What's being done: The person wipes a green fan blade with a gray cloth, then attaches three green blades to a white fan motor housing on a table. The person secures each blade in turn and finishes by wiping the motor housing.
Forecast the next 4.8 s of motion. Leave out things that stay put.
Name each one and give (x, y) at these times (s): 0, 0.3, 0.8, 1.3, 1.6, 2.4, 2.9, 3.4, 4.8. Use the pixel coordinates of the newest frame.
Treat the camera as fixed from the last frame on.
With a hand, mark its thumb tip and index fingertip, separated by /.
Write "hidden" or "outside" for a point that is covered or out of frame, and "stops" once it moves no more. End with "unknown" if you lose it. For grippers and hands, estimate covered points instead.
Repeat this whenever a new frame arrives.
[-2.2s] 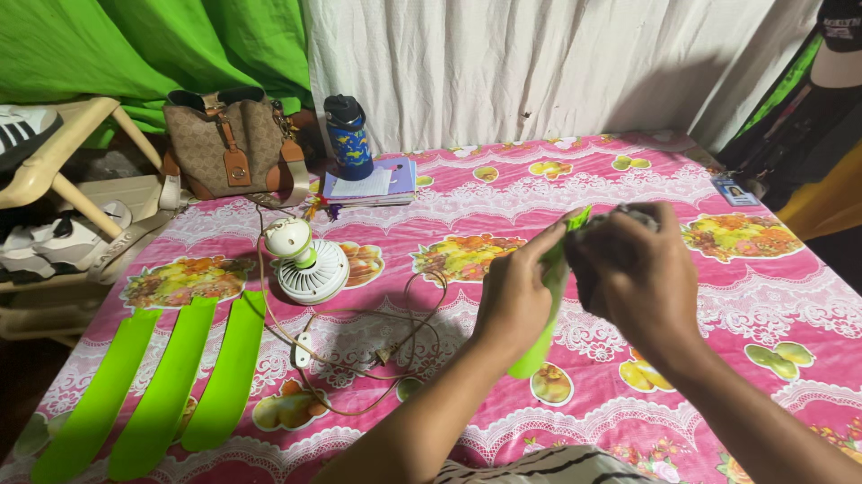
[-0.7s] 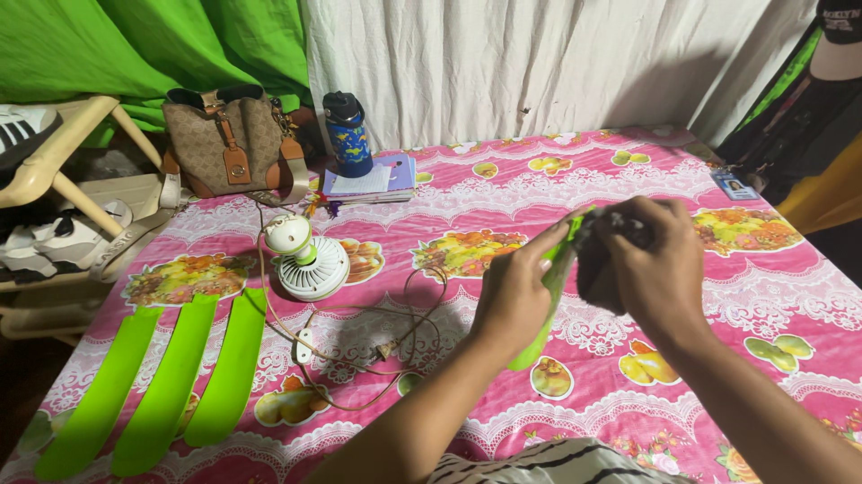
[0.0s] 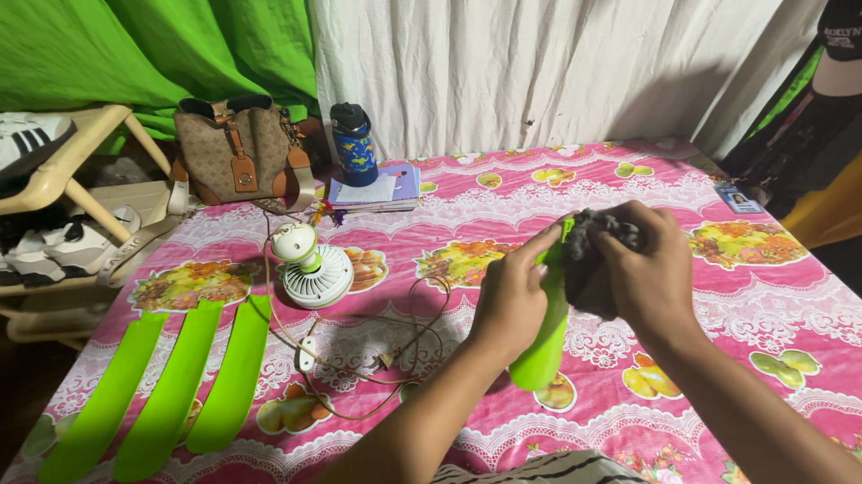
green fan blade: (552, 307) (561, 306) (562, 324) (561, 301) (559, 306) (561, 327) (545, 306) (540, 292) (552, 326)
gray cloth: (593, 262) (615, 263) (580, 270) (608, 277) (606, 269) (589, 269) (597, 248) (593, 264) (571, 275)
left hand: (536, 277)/(552, 233) (545, 267)/(547, 223) (533, 281)/(554, 227) (547, 269)/(555, 227) (542, 272)/(555, 234) (537, 285)/(559, 232) (542, 269)/(566, 220) (526, 257)/(543, 212) (533, 276)/(557, 215)
right hand: (596, 234)/(606, 221) (628, 223)/(628, 224) (589, 247)/(600, 223) (616, 240)/(620, 237) (640, 220)/(623, 225) (587, 253)/(595, 228) (575, 250)/(586, 224) (582, 245)/(604, 221) (573, 256)/(587, 240)

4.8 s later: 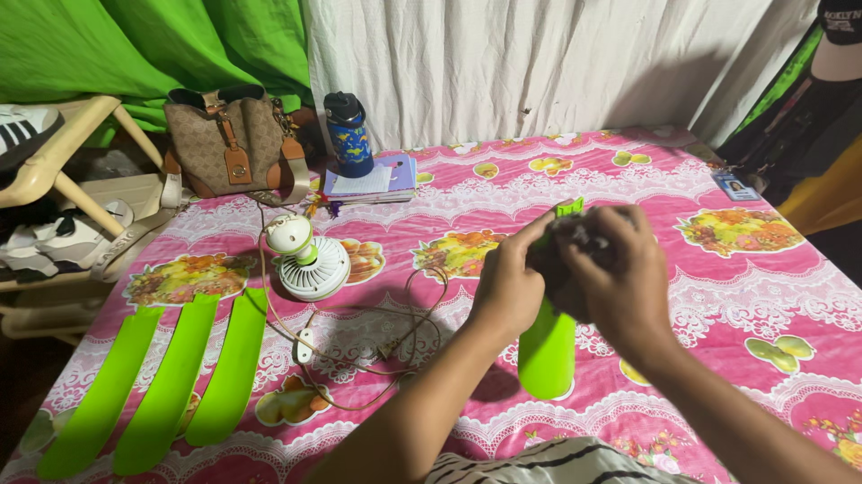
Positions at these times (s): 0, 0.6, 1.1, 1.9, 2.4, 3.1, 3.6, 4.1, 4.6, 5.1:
green fan blade: (550, 317) (553, 312) (545, 296) (542, 297) (531, 317) (527, 323) (525, 302) (530, 289) (544, 317) (549, 327)
gray cloth: (568, 266) (579, 269) (591, 258) (579, 256) (595, 250) (581, 262) (579, 289) (587, 263) (581, 272) (571, 279)
left hand: (531, 268)/(554, 205) (536, 260)/(552, 213) (531, 261)/(555, 222) (543, 267)/(552, 222) (522, 280)/(557, 236) (517, 284)/(545, 238) (515, 271)/(533, 230) (520, 275)/(545, 232) (535, 278)/(547, 237) (531, 277)/(548, 227)
right hand: (571, 247)/(585, 230) (583, 246)/(598, 230) (606, 226)/(607, 223) (568, 241)/(576, 223) (572, 263)/(576, 233) (556, 272)/(562, 250) (575, 266)/(580, 243) (570, 262)/(580, 248) (583, 243)/(585, 240) (577, 250)/(591, 243)

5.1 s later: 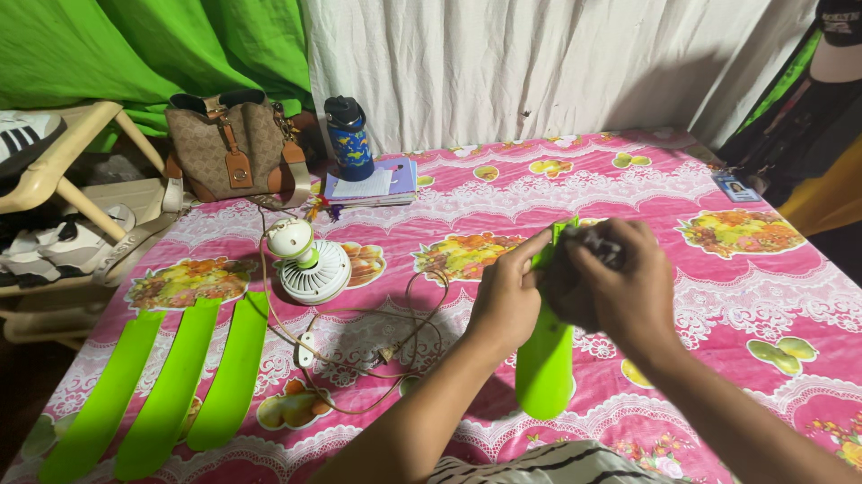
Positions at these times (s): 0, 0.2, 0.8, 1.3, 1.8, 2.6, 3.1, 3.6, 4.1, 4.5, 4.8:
green fan blade: (550, 328) (549, 327) (562, 341) (573, 346) (573, 346) (574, 349) (569, 336) (566, 335) (571, 324) (554, 312) (525, 236)
gray cloth: (571, 280) (603, 274) (575, 282) (562, 281) (554, 279) (541, 272) (542, 261) (550, 270) (569, 261) (568, 263) (549, 263)
left hand: (531, 278)/(548, 228) (536, 283)/(547, 239) (545, 278)/(543, 231) (540, 272)/(541, 236) (521, 238)/(550, 249) (509, 246)/(539, 255) (507, 234)/(541, 243) (513, 233)/(522, 238) (528, 252)/(537, 242) (508, 238)/(516, 227) (482, 219)/(482, 213)
right hand: (577, 250)/(591, 243) (617, 233)/(619, 231) (569, 260)/(586, 250) (557, 268)/(574, 251) (545, 267)/(558, 254) (527, 272)/(530, 245) (530, 266)/(528, 246) (532, 307)/(523, 284) (562, 241)/(572, 225) (559, 236)/(576, 229) (528, 273)/(533, 254)

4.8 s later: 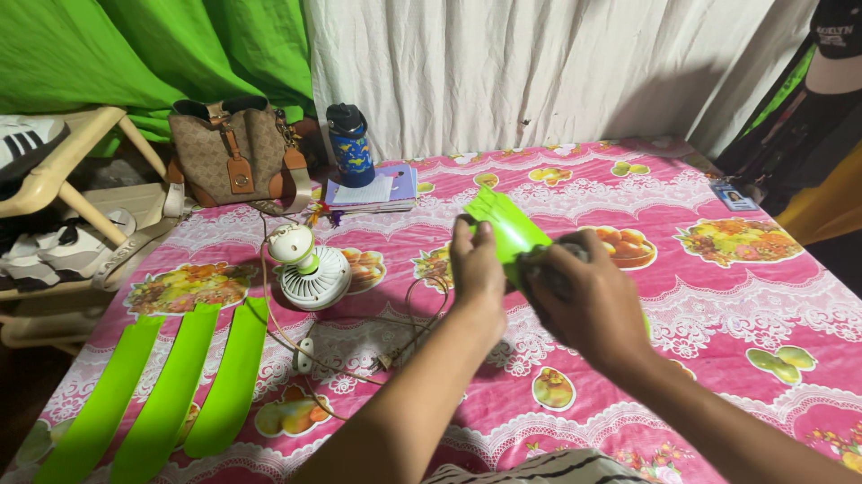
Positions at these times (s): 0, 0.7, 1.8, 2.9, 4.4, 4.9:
green fan blade: (525, 245) (562, 318) (577, 326) (547, 274) (556, 259) (540, 280)
gray cloth: (550, 272) (560, 251) (574, 272) (587, 274) (657, 238) (613, 240)
left hand: (483, 228)/(483, 221) (516, 247)/(520, 233) (517, 260)/(524, 251) (501, 242)/(505, 232) (466, 259)/(482, 258) (513, 260)/(505, 260)
right hand: (529, 281)/(533, 262) (547, 232)/(562, 227) (550, 250)/(550, 236) (583, 246)/(594, 225) (667, 198)/(685, 189) (610, 205)/(621, 185)

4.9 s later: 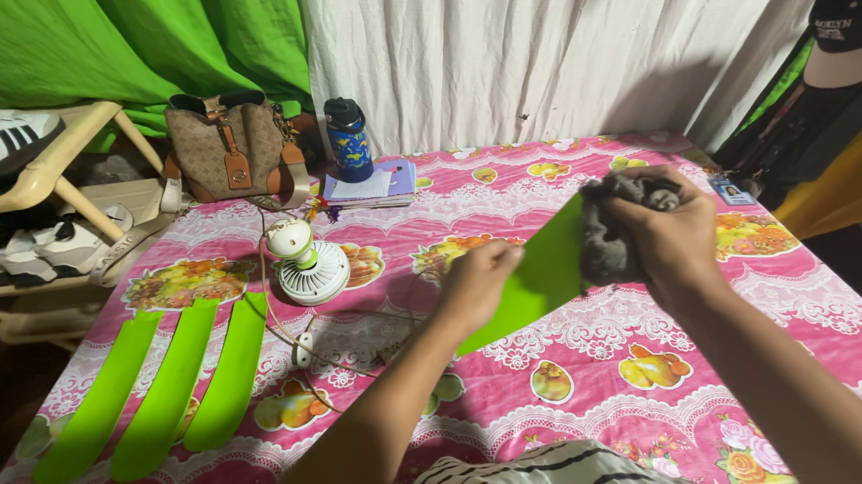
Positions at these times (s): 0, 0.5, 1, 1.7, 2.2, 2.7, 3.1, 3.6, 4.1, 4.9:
green fan blade: (541, 276) (553, 290) (557, 292) (554, 290) (544, 309) (537, 317) (531, 319) (540, 325) (539, 313) (565, 336)
gray cloth: (614, 234) (610, 232) (616, 235) (605, 250) (611, 244) (583, 282) (574, 258) (570, 277) (571, 248) (579, 241)
left hand: (514, 255)/(506, 255) (552, 257)/(538, 251) (551, 279)/(546, 257) (558, 278)/(556, 256) (541, 273)/(550, 261) (520, 217)/(537, 222) (535, 241)/(545, 224) (511, 228)/(526, 231) (533, 235)/(550, 228) (532, 246)/(544, 239)
right hand: (612, 199)/(623, 180) (606, 202)/(619, 180) (621, 208)/(636, 187) (607, 234)/(614, 209) (620, 208)/(622, 200) (597, 250)/(598, 242) (572, 234)/(581, 217) (592, 246)/(600, 238) (575, 228)/(589, 205) (587, 215)/(605, 206)

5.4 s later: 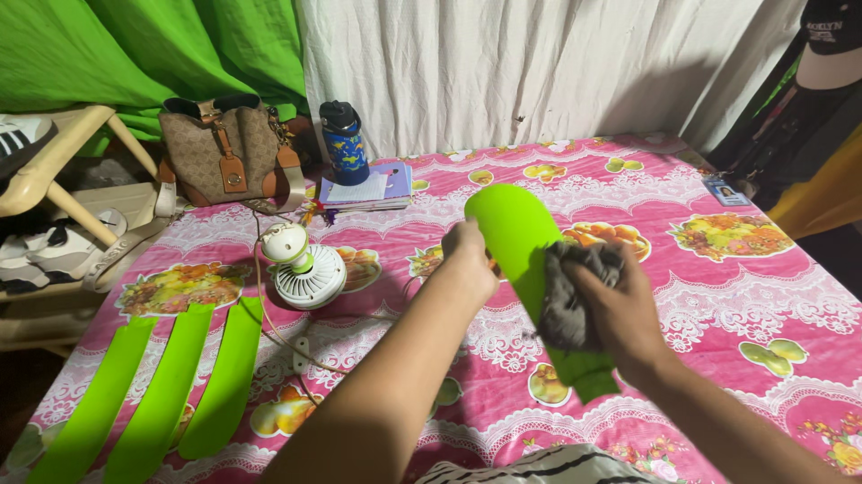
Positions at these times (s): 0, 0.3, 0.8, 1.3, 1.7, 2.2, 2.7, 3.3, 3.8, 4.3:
green fan blade: (533, 285) (533, 250) (512, 263) (510, 282) (477, 262) (498, 269) (509, 252) (520, 270) (530, 249) (545, 245)
gray cloth: (574, 296) (568, 250) (554, 279) (558, 300) (590, 336) (574, 344) (560, 287) (587, 333) (573, 312) (575, 293)
left hand: (479, 207)/(503, 211) (525, 204)/(529, 209) (487, 214)/(504, 225) (473, 221)/(485, 240) (431, 221)/(443, 238) (467, 218)/(473, 227) (479, 218)/(476, 222) (492, 213)/(499, 228) (514, 227)/(528, 239) (521, 237)/(564, 256)
right hand: (572, 268)/(582, 253) (567, 221)/(580, 213) (545, 251)/(552, 242) (551, 259)/(530, 260) (567, 291)/(538, 301) (550, 322)/(534, 314) (544, 295)/(564, 253) (569, 303)/(551, 287) (551, 307)/(555, 262) (567, 272)/(586, 246)

